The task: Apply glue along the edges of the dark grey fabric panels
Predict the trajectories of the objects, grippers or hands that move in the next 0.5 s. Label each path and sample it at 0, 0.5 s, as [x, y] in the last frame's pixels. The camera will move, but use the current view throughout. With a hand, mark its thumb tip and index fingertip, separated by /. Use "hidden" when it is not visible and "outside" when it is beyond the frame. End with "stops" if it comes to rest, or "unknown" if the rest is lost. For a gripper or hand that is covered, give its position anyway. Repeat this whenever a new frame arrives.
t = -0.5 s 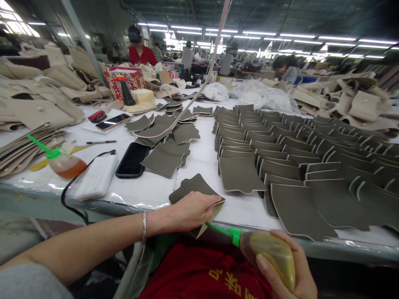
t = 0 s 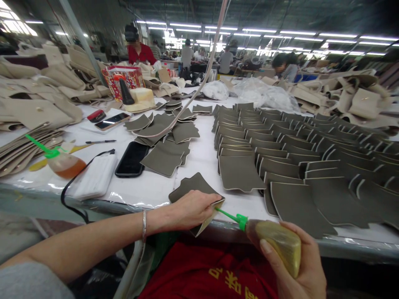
right hand: [264, 239]/[280, 226] [260, 249]/[274, 232]

